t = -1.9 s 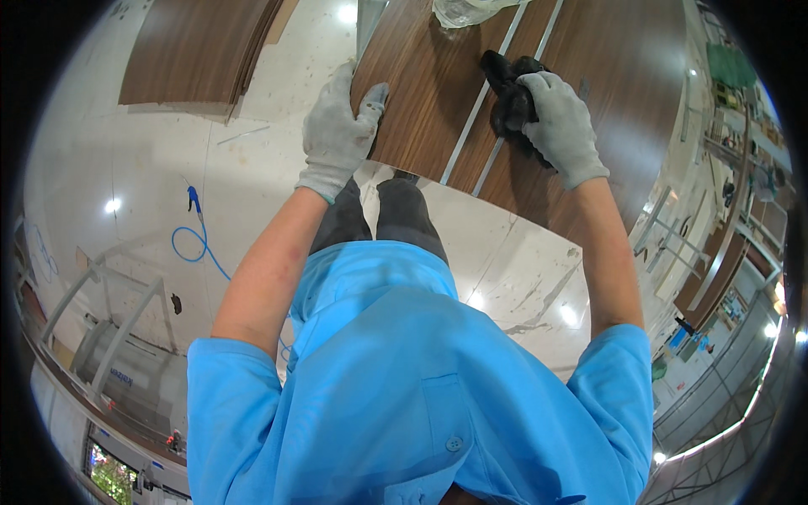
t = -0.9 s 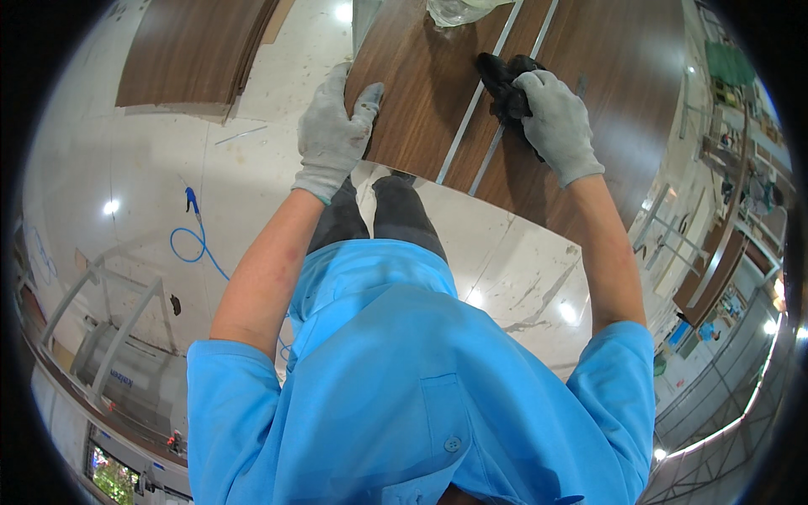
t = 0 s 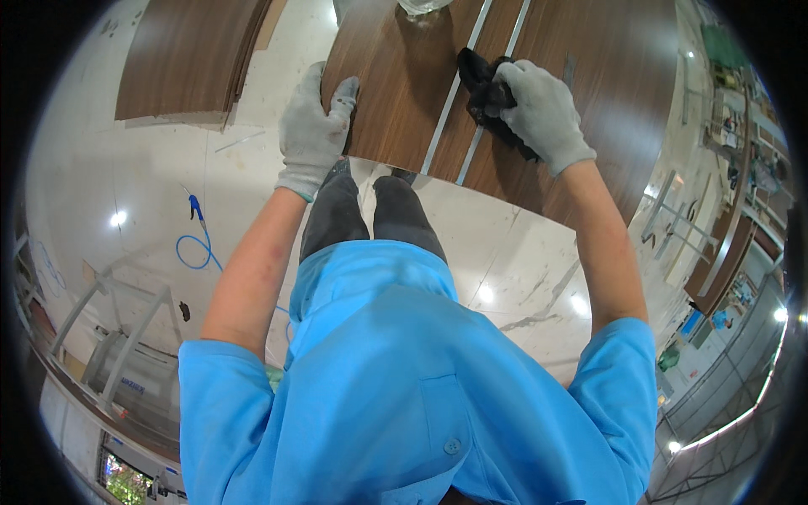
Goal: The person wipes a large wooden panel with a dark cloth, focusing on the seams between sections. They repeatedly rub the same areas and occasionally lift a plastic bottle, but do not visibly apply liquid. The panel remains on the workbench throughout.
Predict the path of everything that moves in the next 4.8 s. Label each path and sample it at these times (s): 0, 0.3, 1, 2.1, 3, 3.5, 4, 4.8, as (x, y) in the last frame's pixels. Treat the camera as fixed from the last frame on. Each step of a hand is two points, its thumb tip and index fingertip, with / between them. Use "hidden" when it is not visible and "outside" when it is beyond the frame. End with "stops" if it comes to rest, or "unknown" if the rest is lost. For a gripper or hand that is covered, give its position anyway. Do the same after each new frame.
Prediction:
dark cloth: (492, 97) (488, 86) (482, 91) (502, 74) (509, 111) (510, 99) (504, 101) (508, 90)
right hand: (510, 88)/(508, 75) (505, 84)/(502, 70) (503, 85)/(497, 71) (512, 75)/(510, 60) (496, 104)/(505, 99) (510, 100)/(509, 89) (501, 92)/(502, 87) (502, 89)/(506, 83)

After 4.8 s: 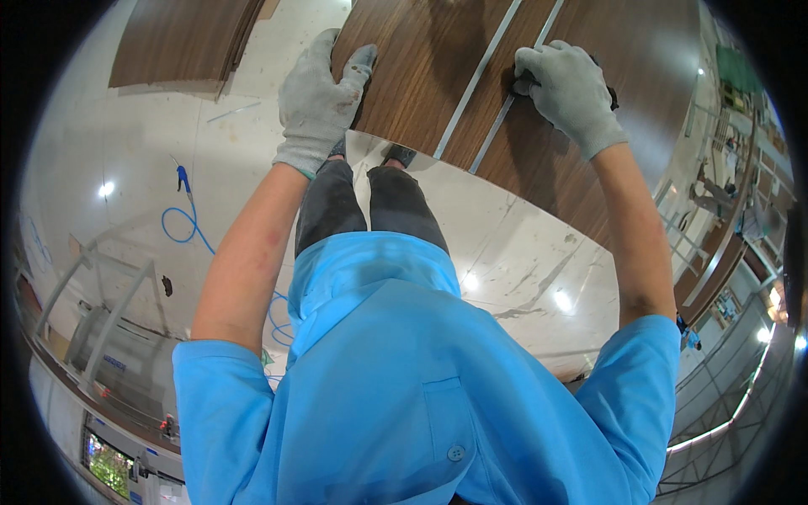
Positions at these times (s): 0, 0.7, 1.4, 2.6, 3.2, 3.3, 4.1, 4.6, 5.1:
dark cloth: (530, 81) (526, 84) (519, 83) (488, 153) (481, 163) (483, 128) (410, 117) (422, 117) (496, 157)
left hand: (373, 53)/(337, 33) (370, 53)/(337, 34) (368, 49)/(336, 30) (355, 47)/(335, 36) (336, 48)/(320, 37) (334, 52)/(319, 41) (338, 49)/(324, 38) (331, 45)/(323, 42) (327, 49)/(322, 45)
right hand: (524, 79)/(529, 73) (527, 77)/(532, 73) (506, 78)/(501, 66) (456, 176)/(452, 167) (441, 187)/(438, 183) (458, 132)/(457, 125) (362, 146)/(360, 142) (357, 143)/(357, 143) (465, 174)/(457, 168)

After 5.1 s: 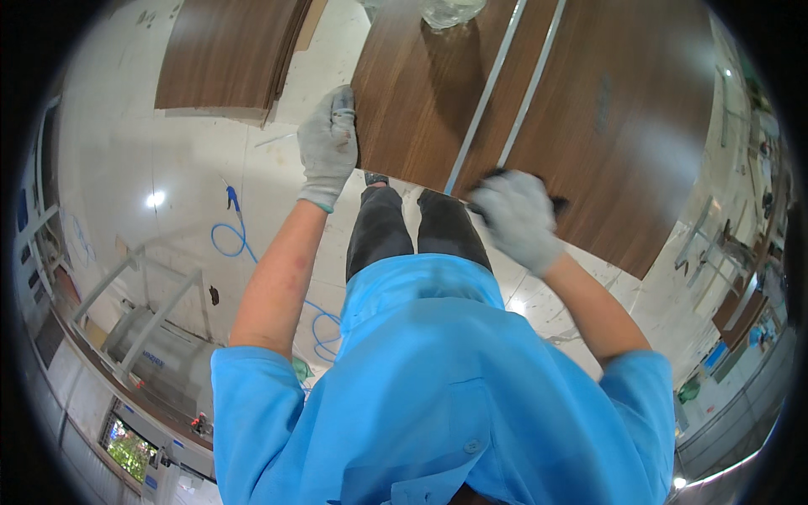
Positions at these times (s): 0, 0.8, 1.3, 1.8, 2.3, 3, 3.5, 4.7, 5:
dark cloth: (513, 189) (509, 97) (499, 89) (445, 141) (411, 122) (494, 171) (430, 151) (513, 197) (474, 164)
clear plastic bottle with green cap: (452, 10) (452, 10) outside (185, 99) (192, 148) (214, 154) (219, 134) (230, 153) (230, 168)
left hand: (347, 95)/(345, 89) (385, 82)/(334, 36) outside (239, 106)/(204, 88) (237, 158)/(210, 132) (259, 163)/(229, 145) (261, 153)/(240, 127) (269, 177)/(245, 152) (271, 189)/(249, 163)
right hand: (483, 207)/(475, 201) (479, 60)/(488, 51) (488, 59)/(489, 47) (422, 167)/(410, 149) (386, 131)/(382, 118) (465, 165)/(470, 148) (396, 164)/(385, 152) (500, 196)/(507, 178) (458, 184)/(454, 164)

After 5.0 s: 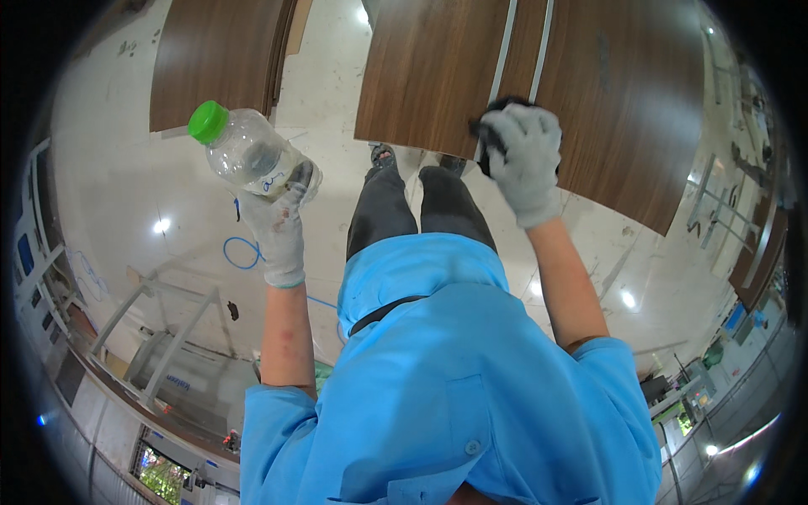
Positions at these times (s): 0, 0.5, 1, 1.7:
dark cloth: (501, 130) (509, 124) (511, 155) (486, 124)
right hand: (487, 151)/(483, 131) (507, 134)/(500, 118) (514, 159)/(505, 142) (468, 109)/(479, 78)

